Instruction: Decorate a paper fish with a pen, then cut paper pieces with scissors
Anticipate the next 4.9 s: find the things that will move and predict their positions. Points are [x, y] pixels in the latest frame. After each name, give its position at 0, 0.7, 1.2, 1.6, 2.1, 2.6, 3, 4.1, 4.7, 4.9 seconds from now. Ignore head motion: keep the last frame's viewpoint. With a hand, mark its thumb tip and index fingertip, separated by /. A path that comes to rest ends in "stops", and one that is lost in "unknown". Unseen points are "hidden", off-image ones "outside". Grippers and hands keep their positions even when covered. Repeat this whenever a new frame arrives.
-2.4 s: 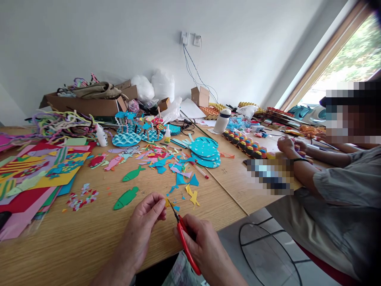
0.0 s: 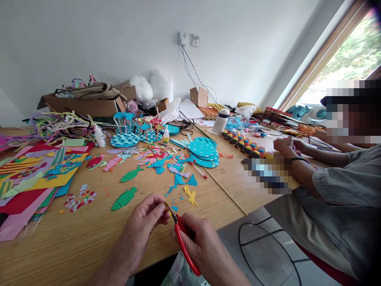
red-handled scissors: [182, 236] [181, 236] [182, 236] [183, 212] [178, 203] [177, 225] [174, 230] [176, 233] stops
small yellow and blue paper cutouts: [166, 204] [167, 207] [166, 204] [167, 208] [165, 207] [161, 203] [160, 198] [161, 202] stops
left hand: [169, 204]/[169, 208] [171, 207]/[171, 215] [167, 204]/[166, 211] [170, 208]/[167, 212] [166, 203]/[167, 214] [161, 200]/[160, 206] [162, 200]/[163, 206] [162, 200]/[162, 205] [163, 203]/[163, 210] [164, 205]/[164, 213]
right hand: [175, 231]/[186, 241] [175, 230]/[184, 240] [176, 231]/[186, 242] [175, 215]/[179, 213] [170, 208]/[172, 205] [172, 217]/[179, 223] [169, 221]/[175, 229] [171, 226]/[181, 235] stops

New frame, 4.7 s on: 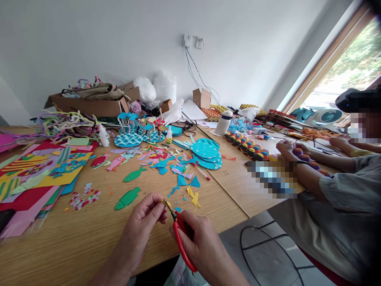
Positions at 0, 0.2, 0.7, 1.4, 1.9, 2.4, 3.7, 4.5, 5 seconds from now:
red-handled scissors: [180, 234] [180, 235] [182, 236] [180, 236] [181, 237] [182, 239] [187, 202] [179, 204] [180, 205]
left hand: [167, 204]/[167, 210] [168, 205]/[168, 213] [166, 204]/[166, 210] [165, 203]/[167, 211] [165, 206]/[166, 213] [164, 204]/[164, 210] [155, 201]/[162, 206] [155, 216]/[171, 214] [156, 218]/[169, 211]
right hand: [175, 227]/[184, 237] [174, 227]/[183, 237] [177, 229]/[187, 238] [175, 228]/[185, 238] [174, 230]/[186, 240] [178, 232]/[188, 242] [173, 206]/[178, 205] [167, 209]/[171, 203] [167, 210]/[171, 203]

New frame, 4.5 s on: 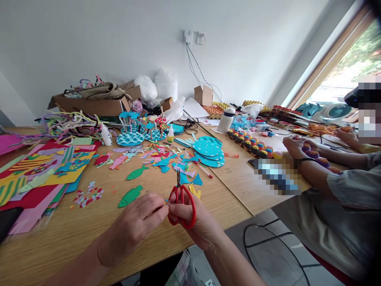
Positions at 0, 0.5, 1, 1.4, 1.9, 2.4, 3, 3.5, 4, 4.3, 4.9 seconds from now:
red-handled scissors: [181, 202] [182, 202] [182, 203] [184, 205] [176, 205] [182, 211] [195, 207] [206, 207] [218, 205] [209, 197] [198, 190]
small yellow and blue paper cutouts: [168, 204] [167, 204] [169, 203] [166, 206] [160, 206] [142, 203] [146, 202] stops
left hand: [157, 214]/[174, 212] [159, 216]/[171, 209] [163, 209]/[172, 209] [167, 205]/[167, 208] [159, 205]/[162, 209] [141, 206]/[141, 212] [141, 206]/[144, 210] [140, 202]/[145, 204] [140, 196]/[147, 200] [151, 199]/[150, 208] [169, 216]/[173, 226]
right hand: [169, 207]/[174, 201] [170, 208]/[173, 201] [169, 210]/[173, 201] [167, 209]/[175, 201] [165, 209]/[170, 204] [174, 212]/[177, 211] [185, 207]/[189, 208] [197, 205]/[199, 207] [213, 202]/[212, 203] [209, 195]/[208, 196] [199, 190]/[199, 192]

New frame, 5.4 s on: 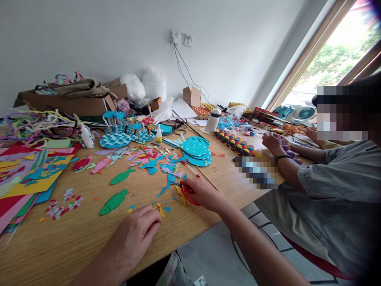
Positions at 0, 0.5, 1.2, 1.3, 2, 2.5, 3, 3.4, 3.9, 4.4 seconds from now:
red-handled scissors: [186, 191] [188, 194] [188, 202] [195, 206] [199, 245] [201, 237] [183, 205] [169, 208] [162, 234] [165, 234]
yellow paper scrap: [183, 199] [171, 199] [167, 206] [167, 205] [187, 206] [185, 208] [169, 211] [150, 207] [137, 202] [142, 203]
left hand: [156, 221]/[160, 230] [168, 205]/[170, 199] [167, 207]/[165, 215] [166, 206]/[164, 214] [183, 209]/[180, 217] [185, 209]/[181, 212] [174, 213]/[169, 215] [159, 207]/[155, 215] [150, 201]/[147, 201] [154, 204]/[153, 205]
right hand: [185, 189]/[184, 191] [179, 201]/[183, 196] [176, 201]/[181, 201] [182, 205]/[187, 208] [190, 231]/[201, 250] [193, 225]/[202, 245] [176, 211]/[177, 206] [162, 209]/[166, 208] [157, 224]/[164, 231] [160, 226]/[168, 233]

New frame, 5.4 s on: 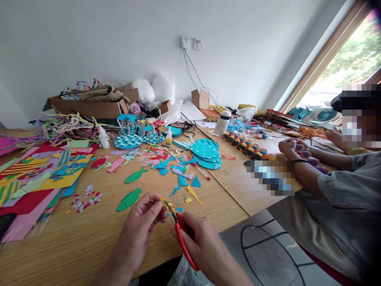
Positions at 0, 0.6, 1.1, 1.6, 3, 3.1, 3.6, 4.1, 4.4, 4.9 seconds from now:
red-handled scissors: [182, 236] [182, 237] [184, 238] [183, 237] [185, 239] [185, 239] [185, 239] [187, 241] stops
yellow paper scrap: [164, 202] [167, 205] [166, 204] [166, 204] [167, 205] [167, 205] [169, 207] [168, 207] [167, 207] [169, 209]
left hand: [165, 200]/[162, 202] [171, 206]/[168, 208] [168, 204]/[162, 204] [169, 205]/[169, 210] [166, 205]/[165, 210] [166, 204]/[166, 209] [172, 210]/[172, 217] [169, 209]/[169, 214] [166, 207]/[167, 212] [173, 212]/[174, 219]
right hand: [176, 229]/[183, 238] [176, 228]/[183, 239] [179, 230]/[188, 241] [178, 230]/[186, 240] [180, 231]/[189, 242] [180, 231]/[190, 242] [181, 234]/[188, 244] [183, 235]/[191, 245] stops

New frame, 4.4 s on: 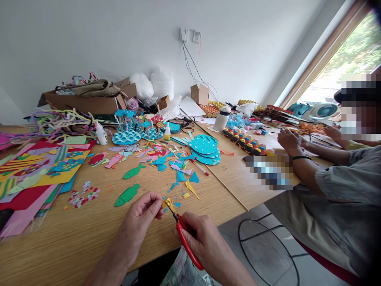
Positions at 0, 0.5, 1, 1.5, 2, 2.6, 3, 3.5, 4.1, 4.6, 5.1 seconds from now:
red-handled scissors: [184, 235] [183, 236] [185, 237] [185, 237] [189, 228] [197, 215] [200, 216] [209, 205] [186, 191] [187, 191] [191, 198]
yellow paper scrap: [164, 202] [167, 204] [166, 204] [165, 203] [155, 200] [142, 202] [142, 208] hidden hidden hidden hidden
small yellow paper offcut: [186, 195] [186, 195] [186, 195] [186, 195] [186, 195] [186, 195] [186, 195] [186, 195] hidden hidden [178, 200]
left hand: [163, 202]/[164, 206] [170, 206]/[171, 213] [167, 206]/[168, 211] [165, 204]/[165, 209] [156, 201]/[153, 207] [140, 199]/[139, 204] [138, 200]/[138, 208] [140, 206]/[143, 211] [164, 210]/[164, 219] [163, 213]/[165, 220] [178, 202]/[178, 210]
right hand: [180, 229]/[188, 239] [179, 230]/[188, 239] [180, 229]/[189, 240] [180, 230]/[189, 241] [184, 219]/[190, 230] [191, 206]/[198, 218] [194, 206]/[201, 218] [204, 202]/[210, 209] [190, 193]/[186, 192] [189, 193]/[187, 193] [175, 204]/[184, 198]

